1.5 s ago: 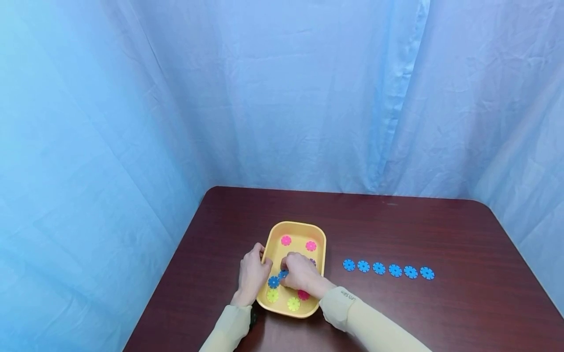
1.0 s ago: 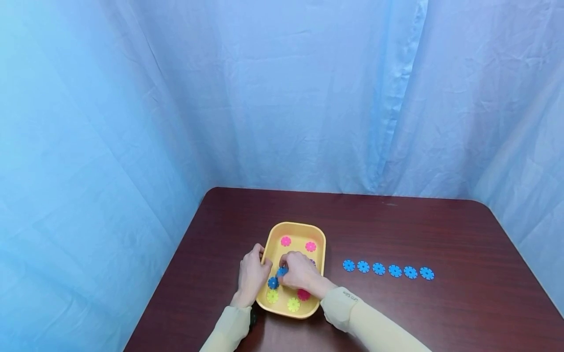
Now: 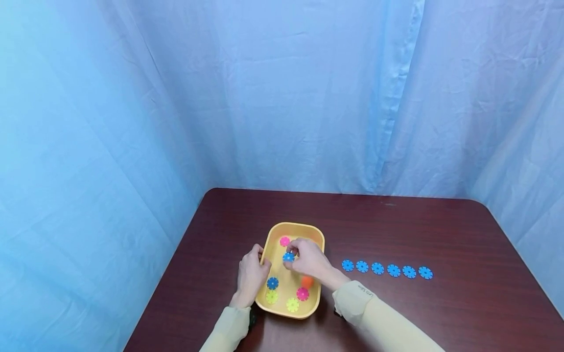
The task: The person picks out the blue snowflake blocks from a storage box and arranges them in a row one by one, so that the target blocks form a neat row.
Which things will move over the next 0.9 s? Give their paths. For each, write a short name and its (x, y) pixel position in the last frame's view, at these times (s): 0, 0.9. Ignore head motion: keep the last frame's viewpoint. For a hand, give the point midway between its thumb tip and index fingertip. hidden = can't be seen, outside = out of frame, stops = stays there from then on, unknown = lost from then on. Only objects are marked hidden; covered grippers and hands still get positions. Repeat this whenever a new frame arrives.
blue snowflake block: (289, 257) (306, 241)
right hand: (290, 257) (308, 243)

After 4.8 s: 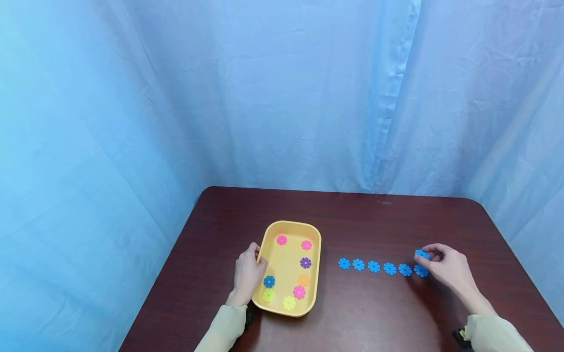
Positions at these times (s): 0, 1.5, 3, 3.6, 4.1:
blue snowflake block: (422, 254) (438, 271) hidden (439, 271) (439, 271)
right hand: (422, 252) (438, 267) (406, 238) (373, 228) (345, 228)

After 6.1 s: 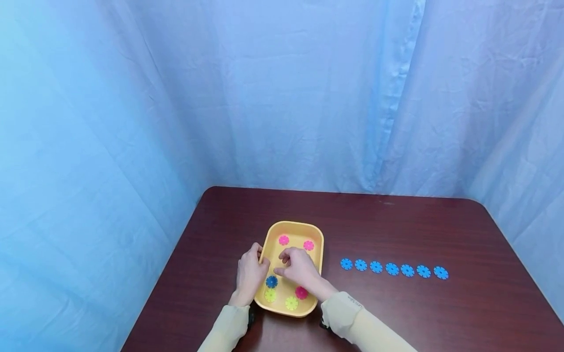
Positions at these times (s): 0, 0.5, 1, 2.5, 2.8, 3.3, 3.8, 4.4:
blue snowflake block: (271, 282) (271, 280) (271, 280) (273, 277) (274, 277) (279, 269) (284, 262) (292, 253)
right hand: (282, 263) (276, 278) (275, 279) (276, 277) (278, 277) (282, 269) (286, 263) (294, 255)

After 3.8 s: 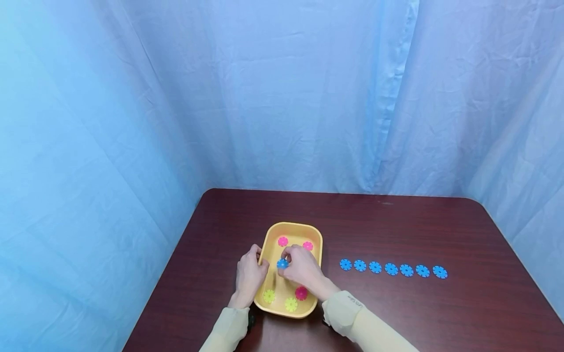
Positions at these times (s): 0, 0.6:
blue snowflake block: (283, 263) (291, 254)
right hand: (285, 264) (293, 256)

